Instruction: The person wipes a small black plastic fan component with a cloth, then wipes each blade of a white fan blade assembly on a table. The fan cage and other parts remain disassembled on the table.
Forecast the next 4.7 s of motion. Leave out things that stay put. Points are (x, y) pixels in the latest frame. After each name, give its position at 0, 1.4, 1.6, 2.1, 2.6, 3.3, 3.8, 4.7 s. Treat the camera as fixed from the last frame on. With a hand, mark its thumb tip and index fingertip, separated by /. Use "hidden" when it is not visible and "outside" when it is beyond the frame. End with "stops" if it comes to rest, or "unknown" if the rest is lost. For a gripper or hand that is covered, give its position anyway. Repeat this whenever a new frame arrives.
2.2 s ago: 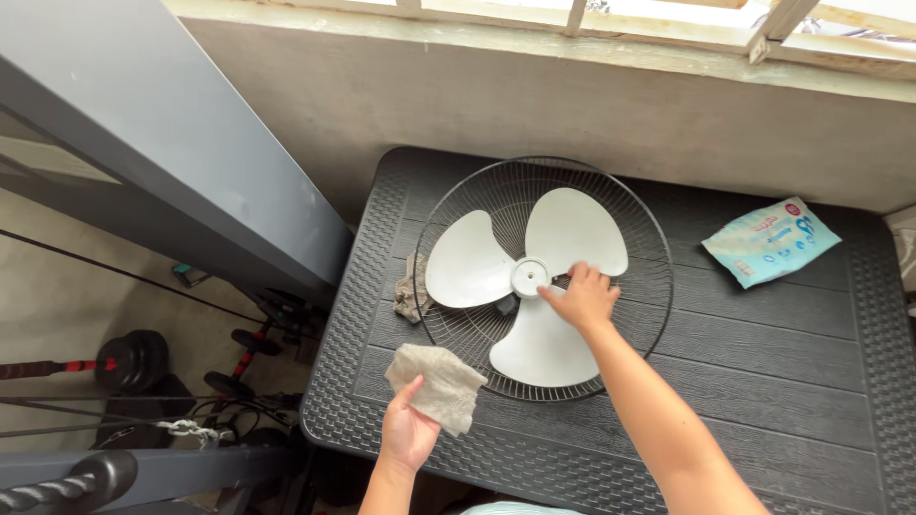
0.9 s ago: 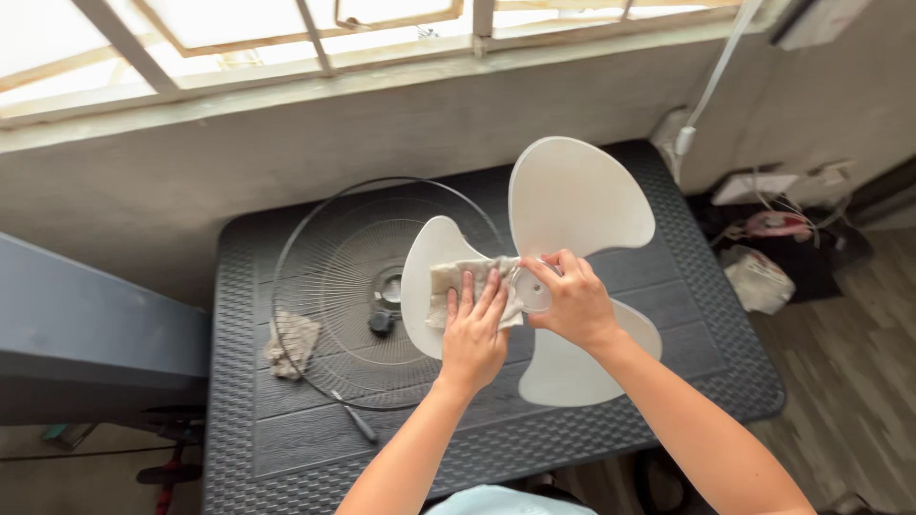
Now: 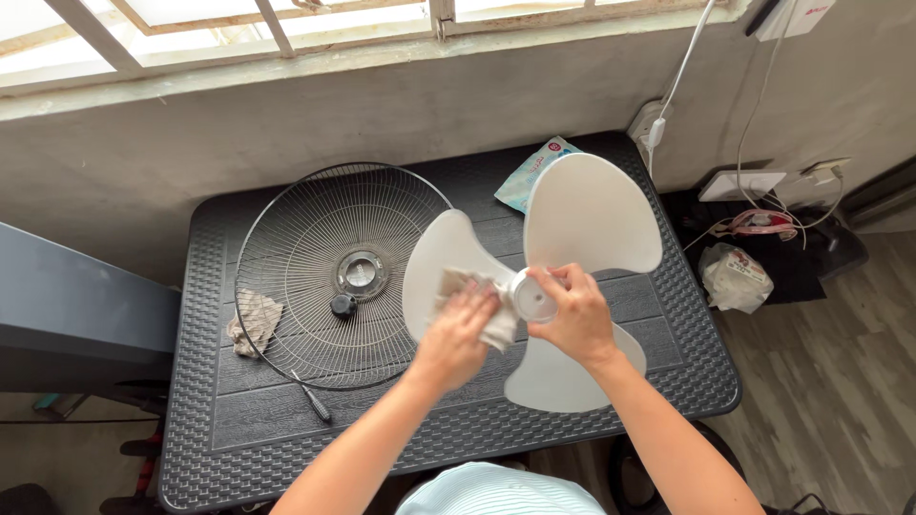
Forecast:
white three-blade fan propeller: (537, 296) (525, 295) (514, 298) (524, 300) (530, 304) stops
grayish wet wipe cloth: (477, 305) (446, 285) (414, 282) (386, 268) (410, 266) (436, 276) (449, 241) (453, 279)
left hand: (483, 332)/(493, 293) (483, 305)/(484, 289) (466, 288)/(427, 260) (394, 258)/(407, 263) (422, 294)/(420, 263) (464, 304)/(467, 268) (451, 258)/(442, 225) (455, 278)/(442, 274)
right hand: (532, 323)/(530, 274) (505, 316)/(534, 267) (494, 318)/(523, 271) (505, 325)/(530, 273) (510, 323)/(525, 280) (513, 337)/(518, 291) (521, 339)/(510, 296) (535, 334)/(503, 298)

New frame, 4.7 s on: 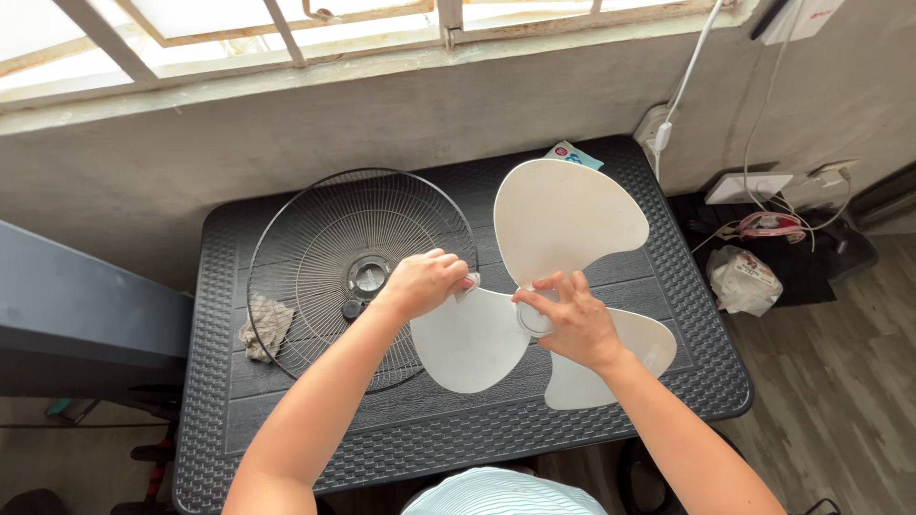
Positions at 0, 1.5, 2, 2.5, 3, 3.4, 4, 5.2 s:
white three-blade fan propeller: (541, 312) (573, 299) (552, 305) (544, 311) (543, 313) (542, 312) (550, 313) (531, 307)
grayish wet wipe cloth: (467, 283) (431, 284) (457, 278) (425, 239) (441, 229) (500, 293) (442, 332) (437, 300)
left hand: (469, 281)/(455, 278) (422, 284)/(423, 268) (456, 290)/(467, 272) (438, 264)/(450, 242) (451, 246)/(460, 227) (509, 320)/(518, 294) (449, 321)/(462, 315) (435, 303)/(435, 289)
right hand: (550, 337)/(517, 301) (553, 321)/(561, 275) (535, 325)/(544, 281) (526, 332)/(533, 287) (526, 337)/(529, 293) (530, 334)/(532, 288) (533, 334)/(540, 289) (515, 330)/(523, 286)

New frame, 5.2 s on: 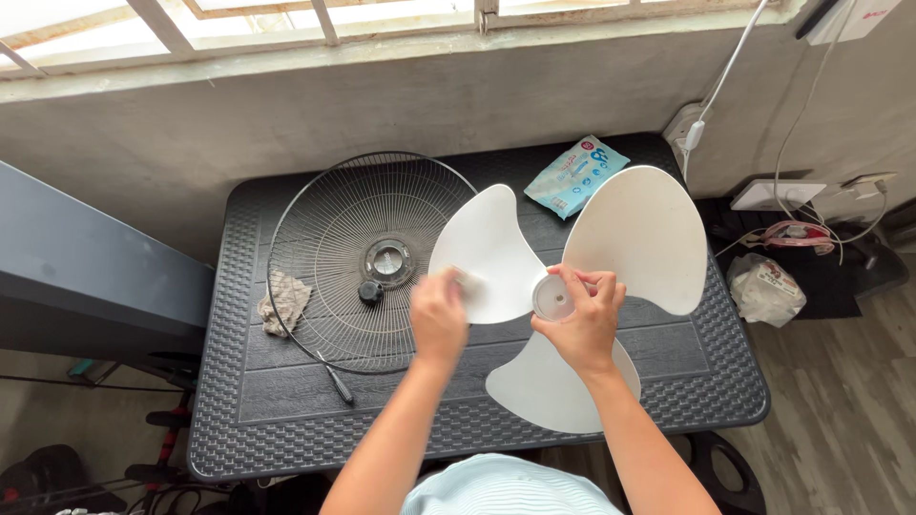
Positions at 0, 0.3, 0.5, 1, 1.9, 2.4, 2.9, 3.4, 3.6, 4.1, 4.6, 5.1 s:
white three-blade fan propeller: (555, 296) (555, 303) (550, 298) (553, 302) (545, 320) (572, 309) (559, 297) (574, 299) (566, 307) (557, 316) (569, 313) (593, 294)
grayish wet wipe cloth: (461, 285) (450, 272) (504, 298) (509, 306) (474, 220) (448, 257) (517, 315) (415, 269) (421, 241) (478, 297) (457, 261) (461, 329)
left hand: (459, 288)/(459, 274) (449, 277)/(454, 266) (501, 304)/(509, 288) (505, 315)/(511, 298) (471, 228)/(476, 217) (450, 263)/(445, 260) (523, 305)/(527, 306) (418, 265)/(422, 261) (421, 254)/(422, 235) (475, 301)/(480, 297) (455, 267)/(462, 261) (462, 313)/(468, 310)
right hand: (537, 319)/(549, 275) (536, 321)/(547, 278) (532, 317)/(544, 276) (532, 319)/(550, 276) (532, 345)/(534, 299) (556, 331)/(567, 284) (536, 312)/(560, 271) (553, 319)/(572, 276) (556, 332)/(554, 287) (566, 340)/(535, 308) (574, 338)/(550, 300) (581, 321)/(587, 272)

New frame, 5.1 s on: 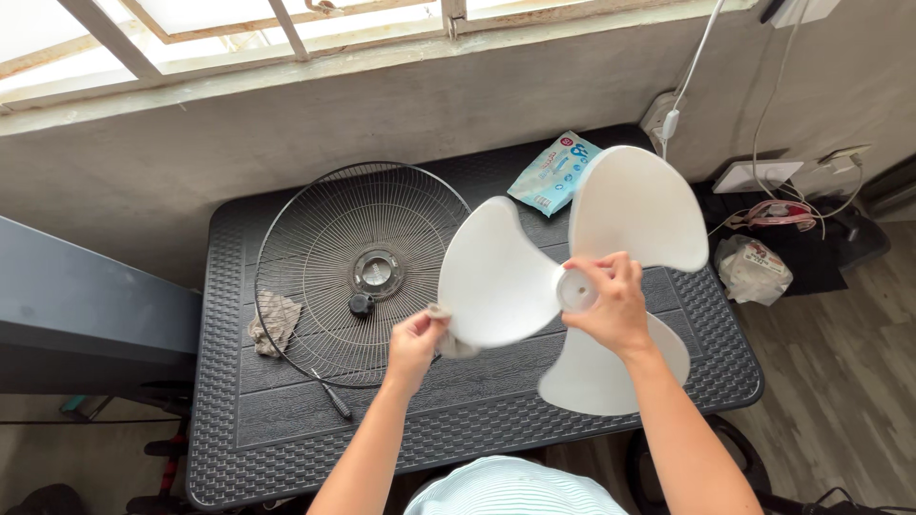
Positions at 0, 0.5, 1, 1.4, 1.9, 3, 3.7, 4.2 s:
white three-blade fan propeller: (578, 289) (568, 286) (565, 284) (548, 298) (556, 294) (565, 291) (603, 291) (589, 319)
grayish wet wipe cloth: (449, 333) (466, 267) (485, 299) (463, 245) (499, 307) (499, 266) (487, 367) (508, 342)
left hand: (450, 317)/(455, 314) (472, 282)/(478, 263) (487, 310)/(503, 294) (461, 263)/(472, 239) (497, 341)/(518, 316) (481, 275)/(498, 260) (484, 355)/(491, 348) (511, 368)/(520, 352)
right hand: (568, 316)/(571, 267) (553, 306)/(560, 261) (548, 307)/(560, 262) (537, 320)/(541, 273) (537, 314)/(552, 269) (541, 309)/(567, 268) (573, 290)/(630, 279) (559, 318)/(612, 305)

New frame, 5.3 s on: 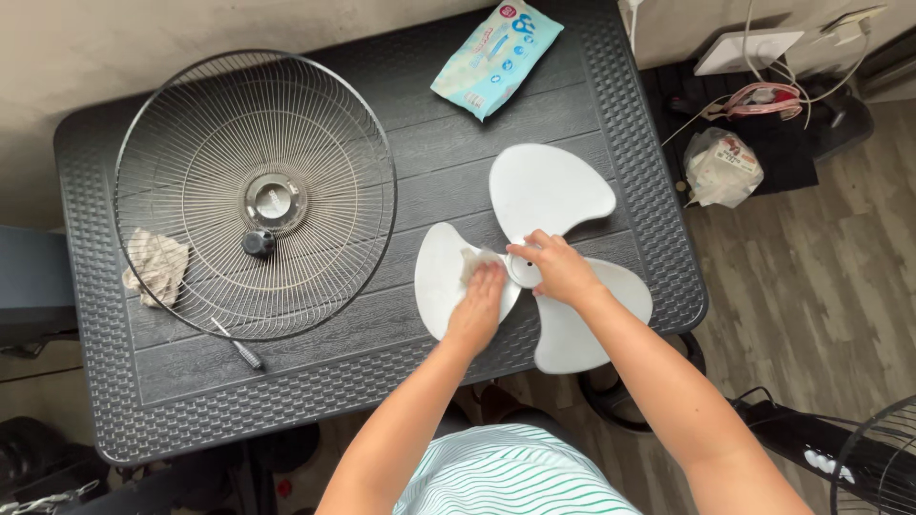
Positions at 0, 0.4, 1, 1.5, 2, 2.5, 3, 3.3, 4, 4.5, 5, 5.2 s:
grayish wet wipe cloth: (479, 267) (483, 277) (482, 247) (491, 281) (466, 291) (470, 283) (440, 310) (480, 291) (424, 266) (425, 271) (473, 305) (445, 321)
left hand: (488, 300)/(497, 267) (495, 313)/(502, 283) (495, 276)/(502, 245) (502, 315)/(515, 288) (459, 295)/(465, 276) (471, 290)/(475, 276) (445, 316)/(448, 309) (491, 305)/(493, 287) (436, 275)/(429, 262) (422, 285)/(424, 262) (463, 334)/(484, 309) (440, 331)/(453, 317)

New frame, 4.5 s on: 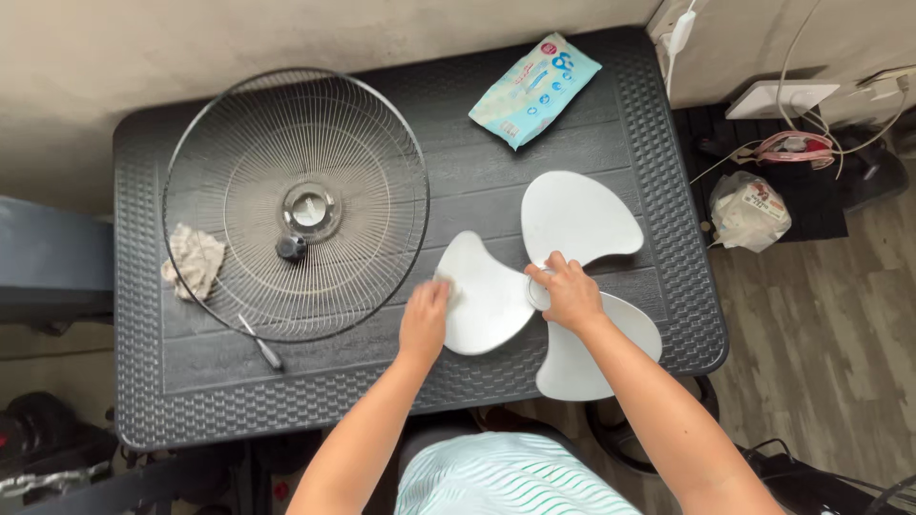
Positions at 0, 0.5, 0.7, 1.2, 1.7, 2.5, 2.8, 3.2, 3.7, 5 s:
grayish wet wipe cloth: (445, 290) (488, 328) (459, 341) (475, 315) (475, 310) (517, 304) (498, 261) (446, 266) (484, 262) (448, 307)
left hand: (440, 304)/(445, 282) (476, 356)/(499, 334) (453, 351)/(467, 339) (460, 313)/(463, 304) (481, 327)/(484, 322) (524, 333)/(526, 310) (492, 292)/(502, 262) (456, 297)/(452, 266) (484, 295)/(495, 262) (437, 323)/(448, 303)

